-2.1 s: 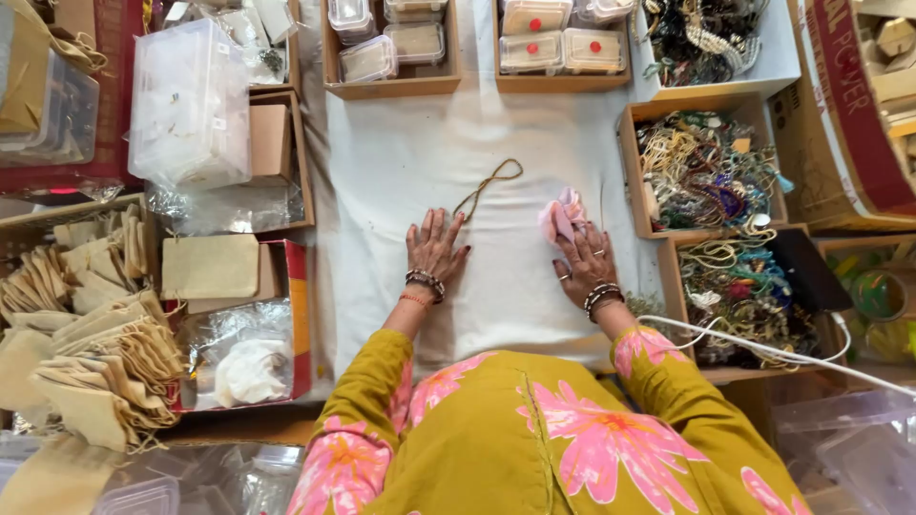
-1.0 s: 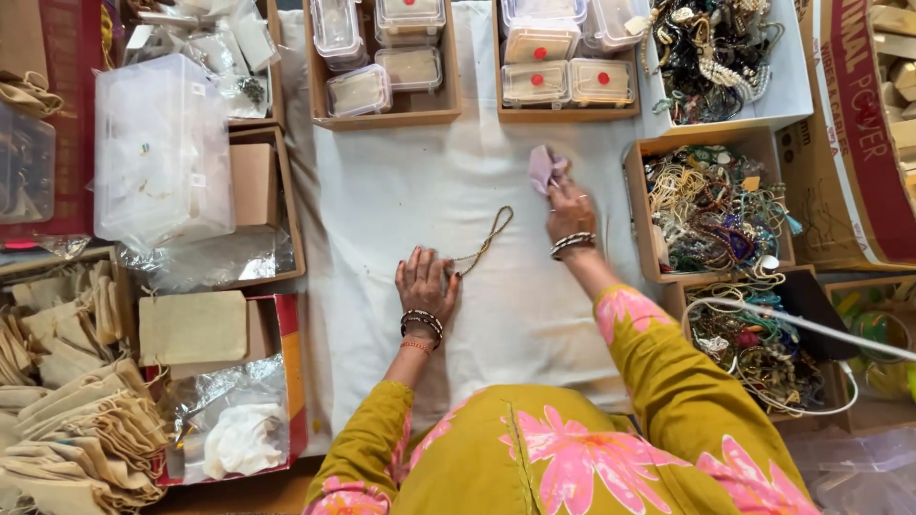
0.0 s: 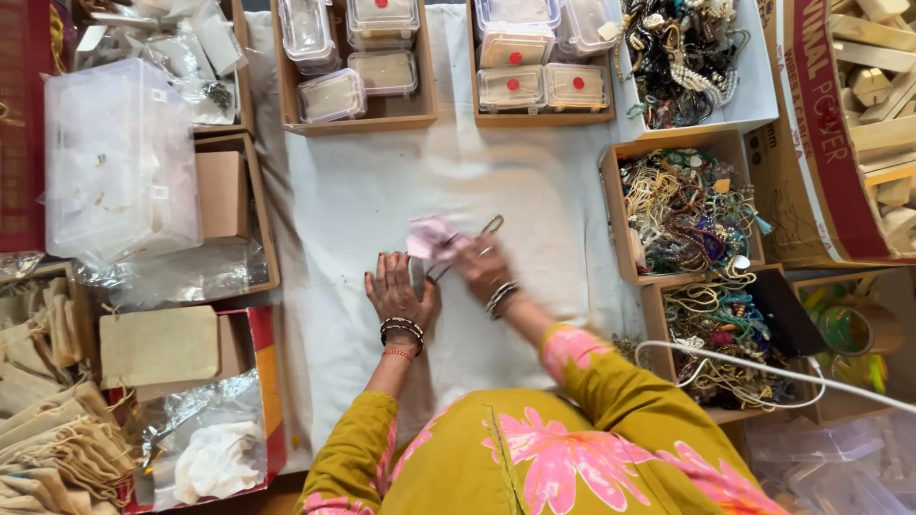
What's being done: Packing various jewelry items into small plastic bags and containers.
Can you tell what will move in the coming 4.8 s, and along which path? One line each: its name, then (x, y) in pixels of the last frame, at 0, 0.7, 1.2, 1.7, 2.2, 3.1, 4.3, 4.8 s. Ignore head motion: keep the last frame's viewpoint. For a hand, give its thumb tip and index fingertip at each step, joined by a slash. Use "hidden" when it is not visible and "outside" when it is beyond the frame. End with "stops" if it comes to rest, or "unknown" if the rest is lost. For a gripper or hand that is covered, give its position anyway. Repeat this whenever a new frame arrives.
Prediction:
pink cloth: (432, 237) (460, 222) (423, 244) (476, 209) (533, 180) (429, 252) (527, 253) (527, 288)
gold bead necklace: (484, 233) (451, 262) (476, 237) (455, 264) (469, 255) (480, 247) (468, 254) (510, 209)
left hand: (429, 283)/(405, 255) (427, 280)/(406, 254) (432, 280)/(403, 255) (430, 279)/(407, 255) (428, 281)/(407, 255) (427, 280)/(410, 255) (431, 281)/(424, 268) (513, 214)/(514, 210)
right hand: (464, 259)/(448, 252) (488, 241)/(477, 234) (450, 275)/(434, 265) (481, 249)/(475, 234) (538, 213)/(536, 201) (468, 274)/(455, 259) (543, 294)/(537, 281) (544, 329)/(538, 313)

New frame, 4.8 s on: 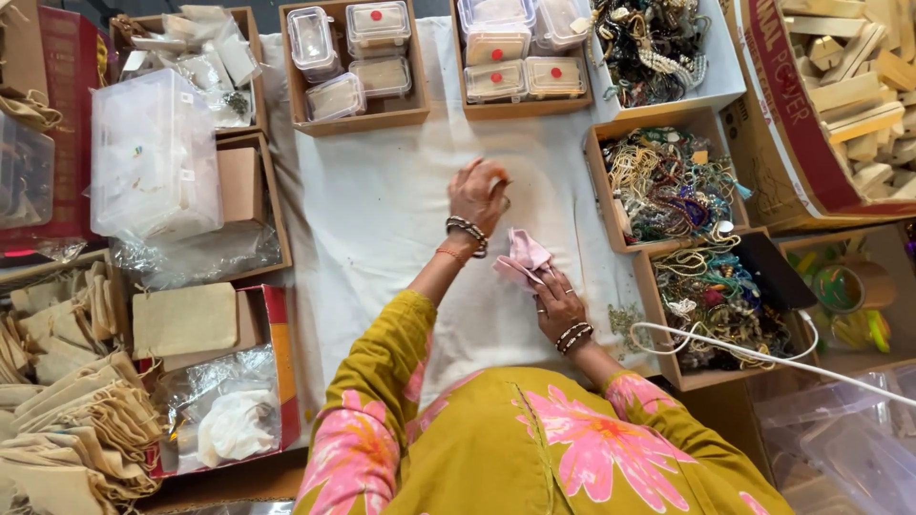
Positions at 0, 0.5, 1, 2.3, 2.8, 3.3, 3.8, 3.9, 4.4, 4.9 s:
pink cloth: (522, 257) (525, 249) (469, 233) (444, 246) (458, 223) (543, 187) (500, 210) (533, 200) (557, 254) (557, 254)
gold bead necklace: (501, 180) (479, 254) (494, 245) (494, 237) (492, 239) (476, 250) stops
left hand: (504, 183)/(504, 179) (444, 279)/(441, 271) (444, 283)/(437, 278) (444, 281)/(434, 266) (443, 280)/(435, 268) stops
right hand: (540, 296)/(534, 281) (538, 285)/(536, 275) (480, 272)/(467, 267) (479, 271)/(458, 264) (473, 264)/(467, 253) (539, 231)/(531, 218) (528, 245)/(515, 233) (550, 237)/(538, 225) (585, 217)/(584, 213) (644, 151)/(661, 136)

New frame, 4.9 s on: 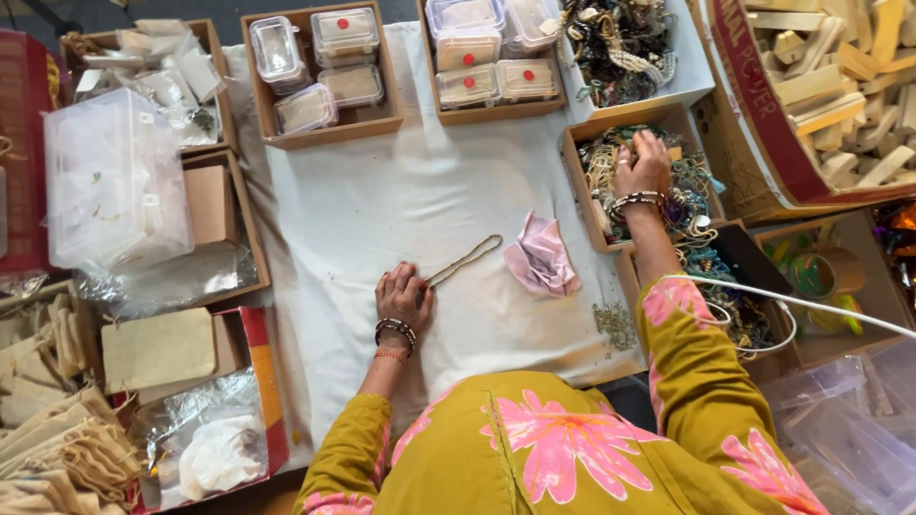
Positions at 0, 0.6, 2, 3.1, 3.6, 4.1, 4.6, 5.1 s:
pink cloth: (541, 257) (547, 247) (430, 238) (460, 223) (487, 199) (441, 244) (421, 268) (496, 196)
gold bead necklace: (464, 260) (445, 318) stops
dark red bead necklace: hidden (351, 208) (399, 259) (437, 263) (456, 262) (463, 258) (471, 248) (460, 263)
left hand: (428, 289)/(423, 283) (430, 292)/(415, 257) (405, 324)/(399, 308) (438, 322)/(436, 308) stops
right hand: (620, 150)/(635, 135) (488, 281)/(483, 255) (429, 272)/(421, 253) (467, 263)/(460, 246) (506, 222)/(489, 208) (468, 266)/(443, 252) (457, 281)/(432, 265) (512, 230)/(497, 214)

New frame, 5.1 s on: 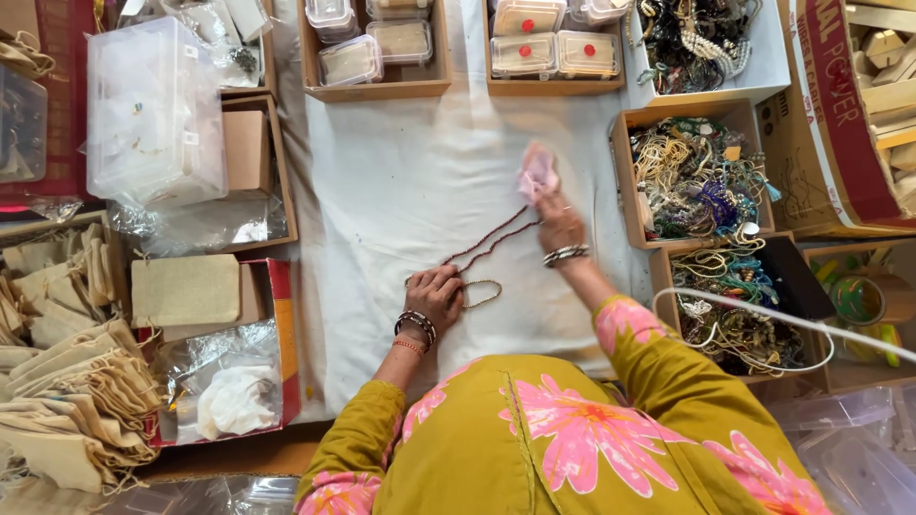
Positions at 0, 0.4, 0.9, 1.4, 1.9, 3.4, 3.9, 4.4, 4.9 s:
pink cloth: (538, 173) (497, 211) (442, 250) (556, 189) (515, 203) (600, 198) (600, 198) (598, 197) (475, 218)
gold bead necklace: (481, 293) (481, 293) (481, 293) (481, 293) (496, 269) (540, 301) stops
dark red bead necklace: (494, 239) (482, 246) (502, 231) (495, 238) (476, 251) (554, 157) (481, 223) (481, 223) (463, 238)
left hand: (458, 292)/(459, 283) (458, 293)/(459, 283) (459, 290)/(457, 283) (457, 290)/(459, 282) (456, 290)/(458, 282) (456, 286)/(451, 257) (474, 298)/(472, 258) (472, 295)/(463, 259) (463, 295)/(460, 285)
right hand: (550, 211)/(536, 192) (521, 241)/(501, 223) (477, 271)/(460, 255) (544, 217)/(553, 188) (532, 237)/(512, 216) (520, 185)/(516, 178) (502, 277)/(495, 260) (554, 229)/(553, 212) (490, 253)/(471, 238)

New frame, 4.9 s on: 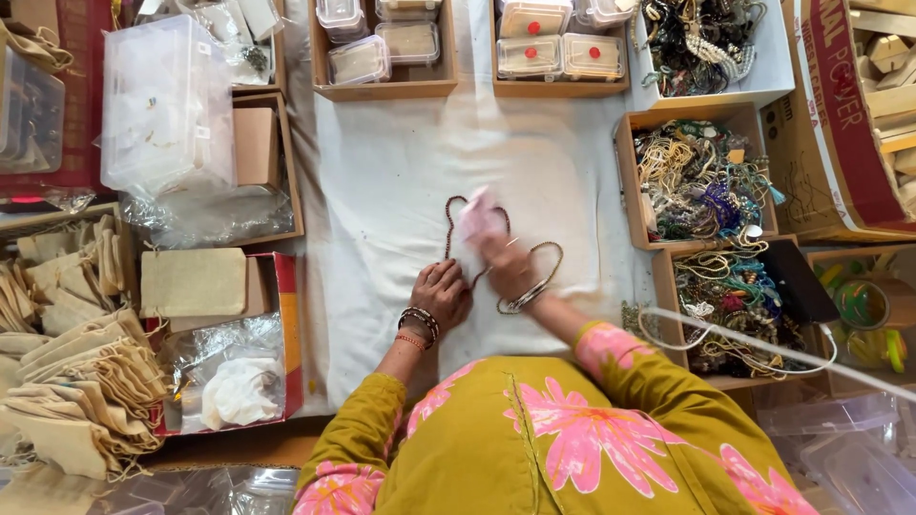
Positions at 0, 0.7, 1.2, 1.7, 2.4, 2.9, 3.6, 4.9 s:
pink cloth: (479, 216) (554, 205) (507, 210) (468, 236) (456, 244) (536, 196) (535, 199) (560, 187)
dark red bead necklace: (467, 236) (500, 246) (496, 250) (522, 237) (520, 238) (500, 253) (494, 254) (499, 247)
left hand: (466, 293)/(463, 282) (465, 281)/(450, 255) (457, 281)/(463, 266) (463, 278)/(450, 261) (461, 277)/(450, 266) (464, 279)/(452, 265) (466, 283)/(453, 264) (457, 276)/(448, 266)
right hand: (494, 252)/(475, 237) (560, 230)/(558, 212) (526, 246)/(509, 223) (489, 274)/(469, 256) (489, 270)/(468, 260) (545, 229)/(539, 216) (530, 220)/(530, 212) (549, 219)/(545, 206)

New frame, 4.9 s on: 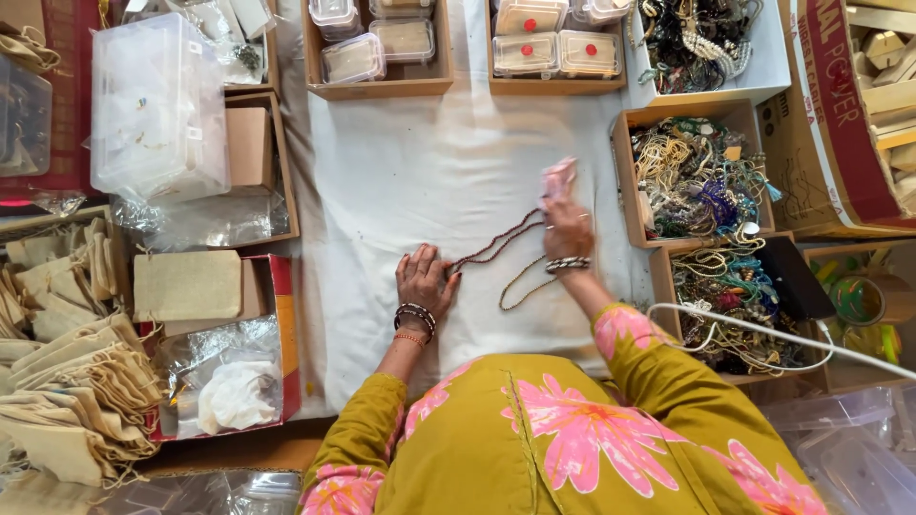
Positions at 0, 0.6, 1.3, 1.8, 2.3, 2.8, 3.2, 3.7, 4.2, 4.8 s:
pink cloth: (558, 182) (560, 192) (560, 194) (493, 217) (595, 205) stops
gold bead necklace: (528, 282) (528, 282) (528, 282) (528, 282) (538, 311) (558, 324) outside outside (806, 508) (730, 372)
dark red bead necklace: (497, 243) (498, 243) (499, 243) (496, 248) (501, 247) (449, 252) (482, 271) (489, 321) (538, 310) (529, 289)
left hand: (455, 274)/(446, 263) (455, 274)/(446, 263) (456, 273)/(446, 263) (456, 274)/(447, 263) (450, 272)/(444, 271) (412, 236)/(424, 239) (488, 275)/(498, 280) (503, 306)/(508, 304) (470, 267)/(481, 280) (457, 263)/(470, 262)
right hand: (547, 214)/(542, 201) (561, 212)/(558, 202) (552, 221)/(554, 211) (514, 248)/(504, 239) (542, 276)/(545, 274) (552, 261)/(550, 262) (503, 300)/(497, 286) (512, 310)/(504, 307) (605, 264)/(595, 264) (586, 263)/(578, 248)

